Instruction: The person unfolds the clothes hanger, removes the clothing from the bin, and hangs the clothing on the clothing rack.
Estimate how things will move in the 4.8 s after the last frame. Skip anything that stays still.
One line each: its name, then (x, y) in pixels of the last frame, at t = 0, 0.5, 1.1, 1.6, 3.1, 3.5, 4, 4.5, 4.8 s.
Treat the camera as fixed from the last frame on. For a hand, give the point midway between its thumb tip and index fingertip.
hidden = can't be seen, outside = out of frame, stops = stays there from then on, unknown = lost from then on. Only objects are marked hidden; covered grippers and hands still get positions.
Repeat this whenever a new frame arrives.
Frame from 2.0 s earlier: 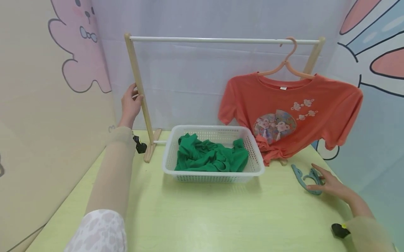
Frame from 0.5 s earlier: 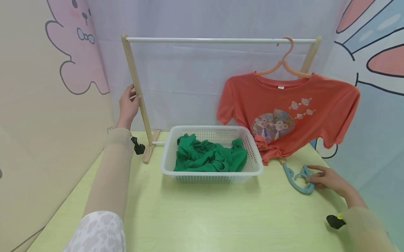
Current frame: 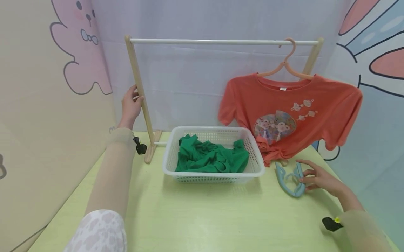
teal folding clothes hanger: (291, 181) (284, 152) (271, 137) (258, 134) (230, 132) (226, 133) (222, 137) (219, 140) (220, 142)
left hand: (139, 89) (139, 89) (139, 89) (139, 89) (164, 90) (202, 109) (209, 118) (210, 122) (209, 123)
right hand: (296, 169) (293, 140) (281, 124) (268, 121) (241, 116) (237, 118) (231, 122) (228, 125) (229, 125)

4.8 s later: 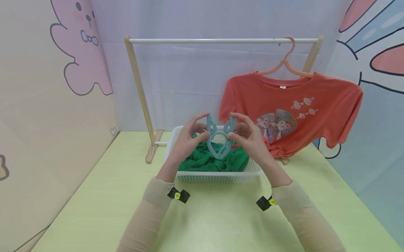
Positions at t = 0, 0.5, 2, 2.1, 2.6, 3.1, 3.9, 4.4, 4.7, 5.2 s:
teal folding clothes hanger: (220, 141) (223, 144) (223, 134) (224, 132) (225, 123) (216, 129) (216, 135) (218, 136) (221, 136) (220, 140)
left hand: (208, 122) (205, 122) (183, 127) (183, 129) (194, 136) (200, 143) (199, 146) (201, 147) (204, 148) (203, 150)
right hand: (228, 123) (242, 124) (252, 132) (255, 132) (253, 133) (244, 136) (240, 145) (251, 139) (254, 137) (263, 132)

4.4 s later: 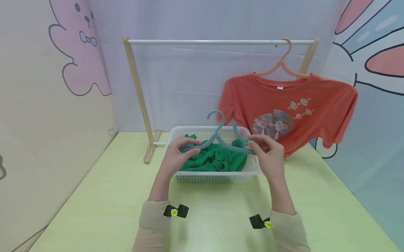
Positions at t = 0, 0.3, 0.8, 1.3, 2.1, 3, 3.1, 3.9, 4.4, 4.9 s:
teal folding clothes hanger: (216, 136) (219, 136) (218, 140) (213, 139) (210, 139) (204, 131) (205, 131) (213, 135) (214, 135) (219, 137)
left hand: (199, 147) (202, 148) (201, 150) (195, 150) (193, 149) (188, 145) (189, 145) (197, 147) stops
right hand: (248, 139) (251, 137) (260, 132) (269, 137) (271, 144) (272, 147) (270, 147) (253, 150) (252, 152) (255, 154)

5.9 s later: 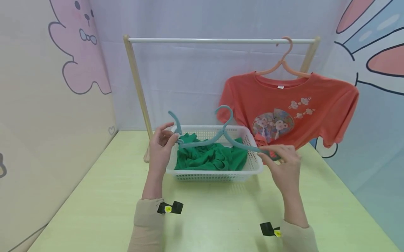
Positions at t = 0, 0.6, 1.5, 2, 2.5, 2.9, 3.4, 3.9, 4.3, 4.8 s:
left hand: (174, 129) (174, 129) (165, 128) (172, 134) (176, 144) (177, 144) (180, 147) (178, 150) (176, 149) (180, 142)
right hand: (260, 151) (260, 152) (264, 150) (262, 151) (262, 151) (266, 149) (263, 150) (252, 161) (253, 161) (255, 155)

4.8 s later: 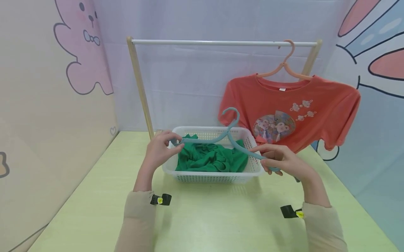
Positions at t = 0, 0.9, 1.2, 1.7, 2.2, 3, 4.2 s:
teal folding clothes hanger: (228, 132) (261, 122) (262, 120) (262, 120) (272, 115) (268, 116) (270, 118)
green shirt: (211, 157) (211, 157) (211, 157) (211, 157) (207, 149) (203, 154) (201, 153)
left hand: (181, 143) (188, 147) (197, 159) (196, 164) (186, 126) (192, 135) (181, 140)
right hand: (256, 157) (286, 151) (287, 149) (286, 150) (294, 146) (288, 146) (288, 148)

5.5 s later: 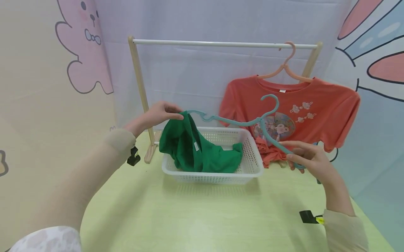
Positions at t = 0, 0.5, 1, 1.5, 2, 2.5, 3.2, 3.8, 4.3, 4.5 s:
teal folding clothes hanger: (261, 120) (255, 125) (245, 121) (234, 117) (238, 112) (245, 112) (236, 117) (240, 112) (231, 115) (229, 115)
green shirt: (196, 149) (196, 152) (197, 149) (196, 144) (194, 143) (193, 141) (189, 144) (188, 141) (187, 146) (188, 147)
left hand: (183, 116) (181, 123) (189, 119) (202, 108) (199, 112) (171, 104) (166, 112) (154, 111) (173, 112) (181, 118)
right hand: (283, 151) (279, 153) (270, 149) (257, 145) (261, 141) (267, 142) (260, 145) (261, 141) (254, 143) (253, 144)

